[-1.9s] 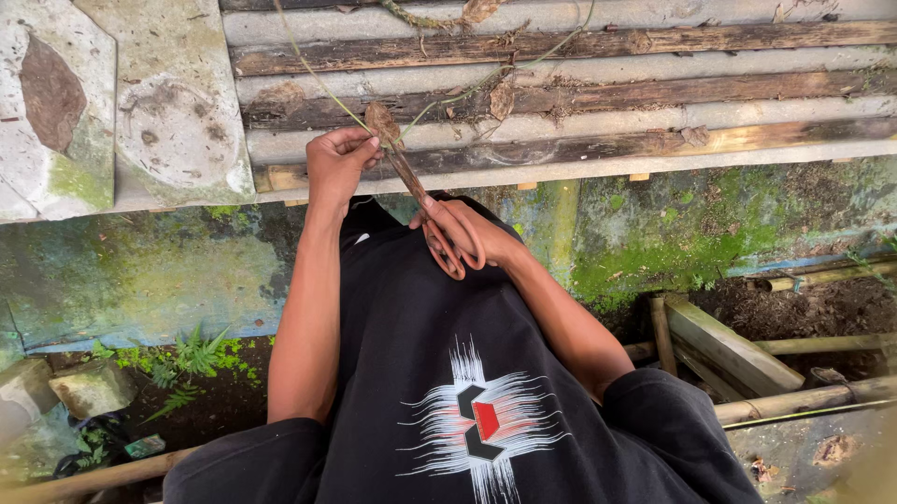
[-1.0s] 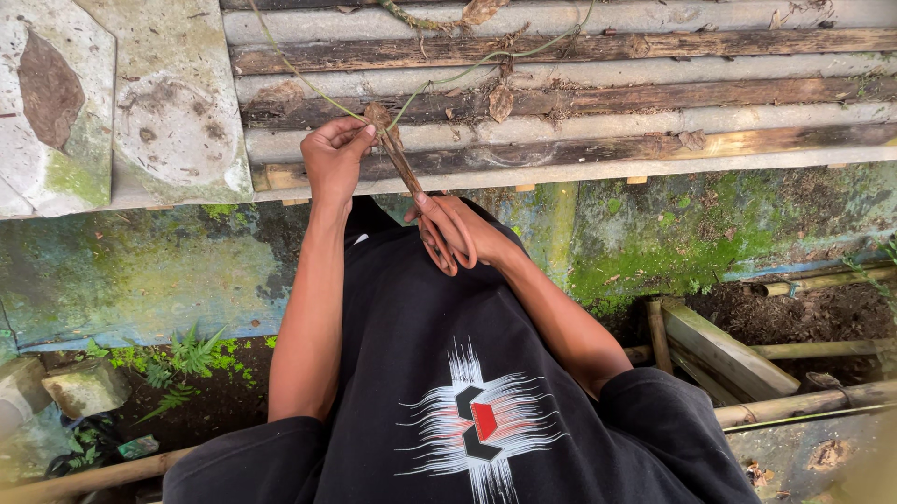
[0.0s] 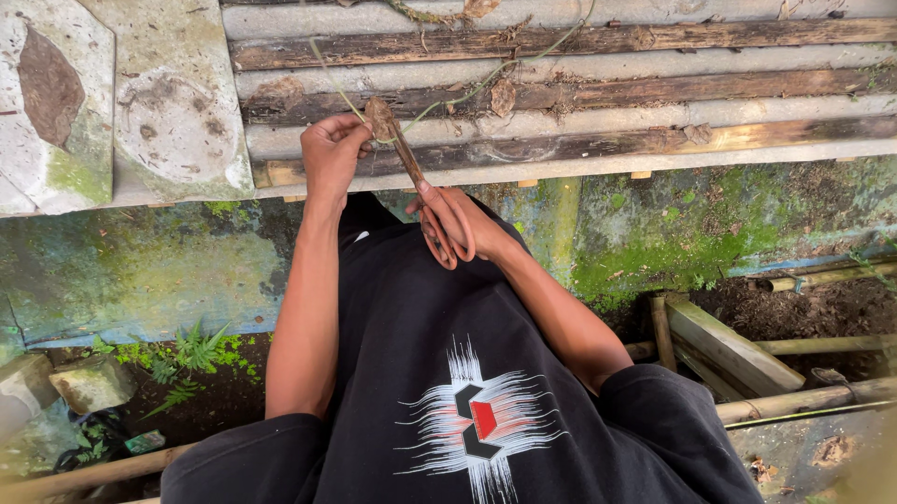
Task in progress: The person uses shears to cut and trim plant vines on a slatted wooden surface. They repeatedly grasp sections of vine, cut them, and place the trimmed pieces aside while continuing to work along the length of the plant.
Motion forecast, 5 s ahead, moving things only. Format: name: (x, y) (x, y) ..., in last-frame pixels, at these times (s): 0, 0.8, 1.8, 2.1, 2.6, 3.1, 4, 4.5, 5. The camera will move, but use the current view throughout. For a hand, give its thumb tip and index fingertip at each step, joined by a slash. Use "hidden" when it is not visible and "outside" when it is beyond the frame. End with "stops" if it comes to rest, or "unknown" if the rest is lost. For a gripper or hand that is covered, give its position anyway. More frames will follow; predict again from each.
rusty shears with orange handles: (426, 195) (420, 198) (418, 197) (415, 201) (413, 197) (493, 172) (526, 153) (535, 122) (548, 125)
thin vine cutting with dry brown leaf: (377, 119) (375, 116) (376, 116) (376, 116) (377, 120) (379, 118) (357, 122) (353, 130) (353, 130)
bare green vine cutting: (448, 101) (439, 76) (439, 73) (443, 86) (433, 59) (433, 59) (433, 59) (436, 68) (446, 95)
left hand: (368, 124)/(368, 122) (372, 127)/(362, 122) (374, 126)/(362, 121) (363, 122)/(354, 119) (348, 121)/(338, 111) (361, 111)/(350, 96) (415, 59)/(415, 71) (388, 60)/(393, 69) (443, 91)/(431, 78)
right hand: (423, 178)/(412, 218) (420, 186)/(409, 222) (414, 188)/(406, 220) (405, 200)/(409, 222) (408, 192)/(401, 215) (495, 162)/(470, 184) (525, 136)/(501, 157) (529, 113)/(517, 140) (551, 119)/(533, 148)

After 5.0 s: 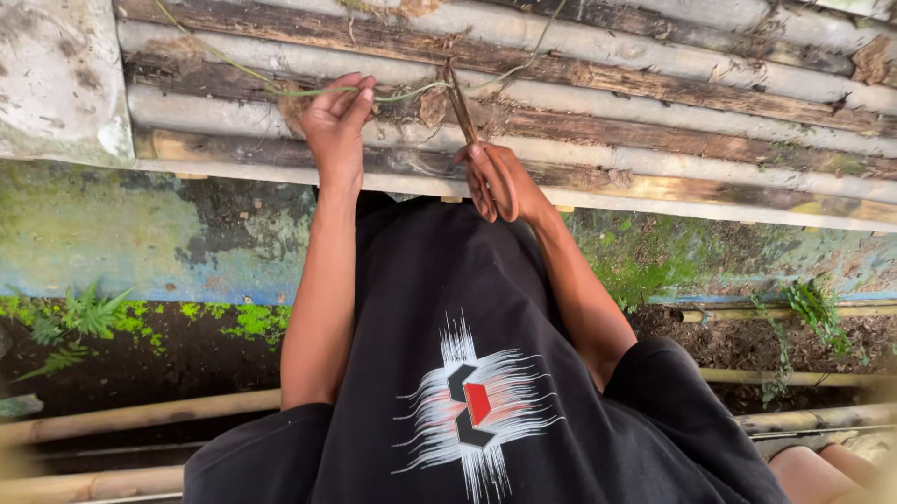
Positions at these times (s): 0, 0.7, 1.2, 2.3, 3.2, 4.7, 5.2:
rusty shears with orange handles: (474, 146) (477, 145) (479, 144) (493, 136) (478, 150) (487, 160) (572, 157)
bare green vine cutting: (367, 95) (351, 46) (351, 46) (380, 108) (360, 118) (306, 81) (318, 78)
left hand: (369, 88)/(358, 71) (409, 68)/(422, 70) (428, 42)/(435, 51) (439, 84)/(436, 80) (445, 95)/(443, 88) (338, 58)/(343, 52) outside
right hand: (476, 141)/(458, 166) (479, 140)/(457, 164) (480, 139)/(460, 165) (493, 130)/(472, 157) (484, 141)/(455, 171) (475, 161)/(471, 179) (568, 152)/(546, 162)

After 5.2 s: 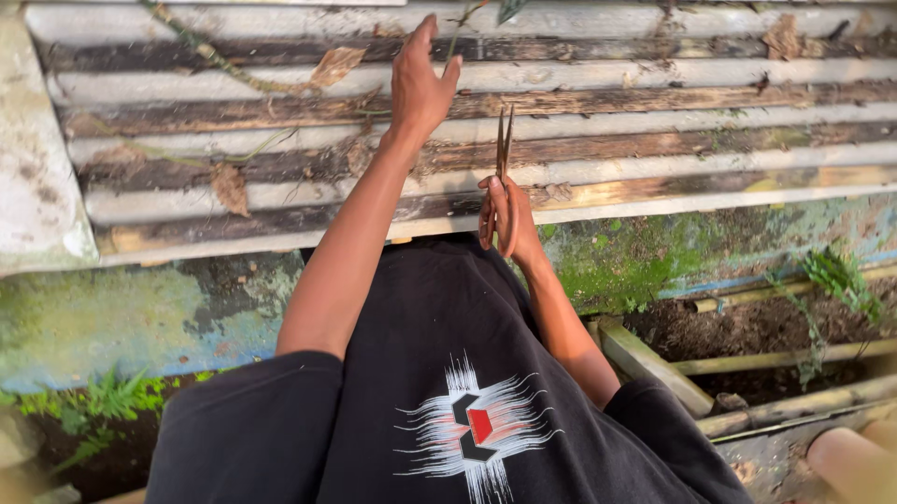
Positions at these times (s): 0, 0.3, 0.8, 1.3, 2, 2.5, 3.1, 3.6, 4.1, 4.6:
rusty shears with orange handles: (502, 182) (530, 205) (529, 190) (515, 193) (509, 169) (495, 173) (481, 170) (469, 164) (461, 168) (458, 172)
vine cutting with dark veined leaf: (461, 22) (490, 41) (490, 96) (470, 101) (444, 88) (444, 89) (404, 87) (403, 92) (402, 88) (410, 93)
left hand: (464, 43)/outside (490, 42)/(496, 27) (479, 98)/(485, 87) (457, 99)/(472, 91) (438, 93)/(444, 89) (436, 97)/(436, 90) (398, 86)/(400, 88) (397, 89)/(399, 82) (398, 93)/(395, 83) (401, 104)/(393, 91)
right hand: (495, 179)/(481, 190) (528, 198)/(507, 203) (525, 187)/(503, 194) (511, 199)/(495, 201) (494, 173)/(487, 171) (479, 177)/(476, 174) (465, 182)/(464, 179) (451, 181)/(483, 188) (443, 185)/(471, 195) (439, 179)/(469, 199)

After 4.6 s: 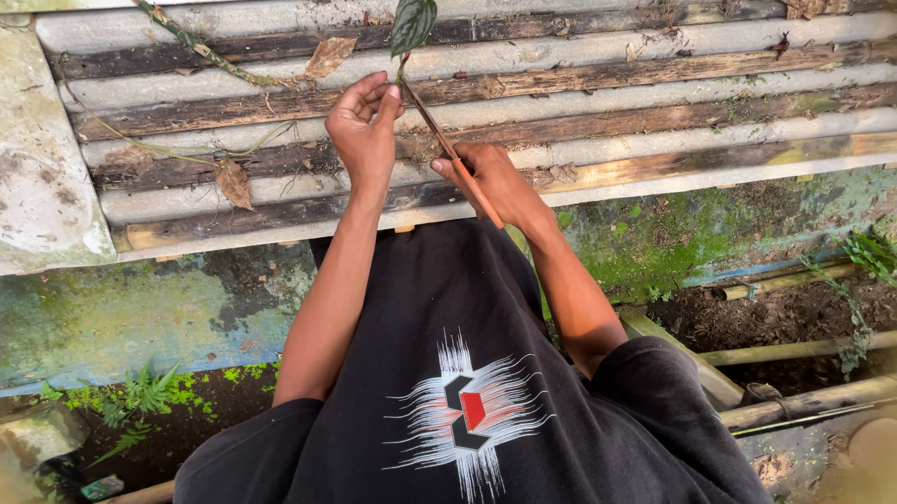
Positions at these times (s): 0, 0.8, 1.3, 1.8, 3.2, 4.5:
rusty shears with orange handles: (453, 155) (463, 148) (464, 150) (472, 157) (533, 203) (502, 158)
vine cutting with dark veined leaf: (399, 77) (407, 86) (407, 89) (358, 92) (172, 99) (172, 99)
left hand: (394, 90)/(386, 77) (406, 107)/(410, 99) (405, 113)/(411, 103) (358, 103)/(362, 90) unknown
right hand: (433, 163)/(467, 183) (442, 151)/(465, 168) (443, 155)/(471, 176) (450, 174)/(479, 170) (517, 199)/(521, 198) (487, 166)/(494, 167)

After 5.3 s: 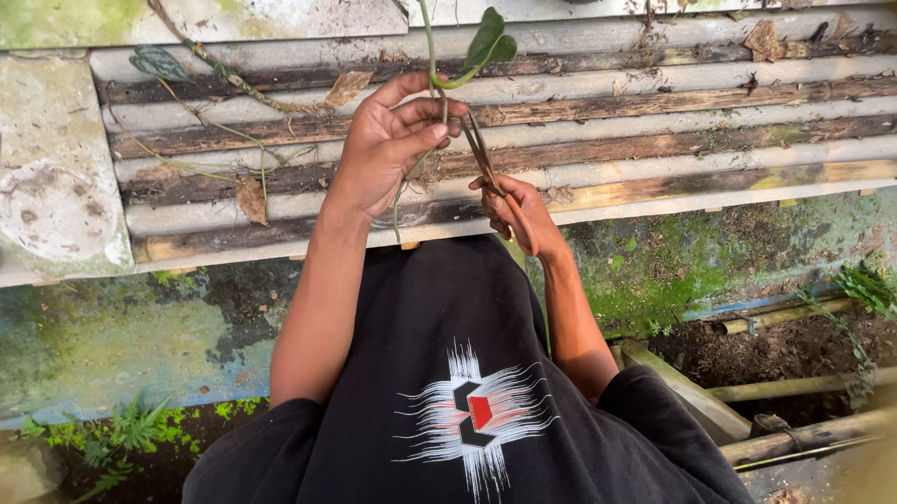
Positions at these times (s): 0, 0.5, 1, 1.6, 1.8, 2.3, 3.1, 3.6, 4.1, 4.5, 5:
rusty shears with orange handles: (493, 185) (508, 184) (544, 162) (506, 119) (504, 119) (499, 109) (536, 126) (519, 192) (539, 223) (551, 166) (592, 113)
vine cutting with small green leaf: (442, 95) (446, 71) (436, 84) (435, 61) (436, 60) (438, 55) (285, 100) (283, 93) hidden hidden hidden
left hand: (448, 130)/(446, 81) (449, 108)/(450, 27) (433, 74)/(452, 72) (435, 81)/(443, 75) (436, 78)/(442, 76) (434, 69)/(442, 72) (302, 105)/(298, 108) outside unknown
right hand: (488, 198)/(472, 188) (503, 205)/(484, 189) (522, 192)/(528, 157) (488, 152)/(531, 140) (486, 149)/(527, 140) (481, 133)/(522, 127) (506, 167)/(548, 155) (500, 210)/(522, 208) (521, 227)/(529, 228) (534, 174)/(536, 172) (597, 127)/(554, 129)

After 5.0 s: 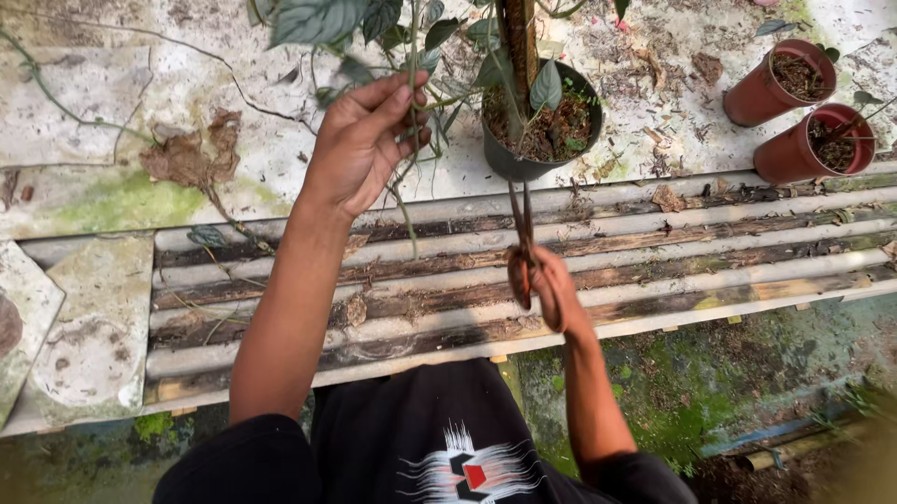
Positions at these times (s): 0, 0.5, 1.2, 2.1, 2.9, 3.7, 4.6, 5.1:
rusty shears with orange handles: (528, 255) (502, 152) (506, 143) (493, 131) (484, 128) (465, 130) (485, 279) (479, 283)
vine cutting with large green leaves: (413, 106) (415, 111) (418, 113) (409, 115) (398, 109) (392, 113) (179, 310) (189, 307)
left hand: (402, 95)/(417, 83) (403, 96)/(412, 86) (412, 99)/(415, 101) (403, 102)/(407, 102) (394, 92)/(393, 97) (384, 94)/(388, 93) (147, 316)/(150, 311) (172, 307)/(172, 301)
right hand: (532, 264)/(505, 268) (498, 172)/(493, 175) (499, 178)/(490, 150) (476, 168)/(481, 138) (460, 160)/(486, 132) (443, 153)/(480, 145) (478, 292)/(492, 282) (481, 302)/(491, 278)

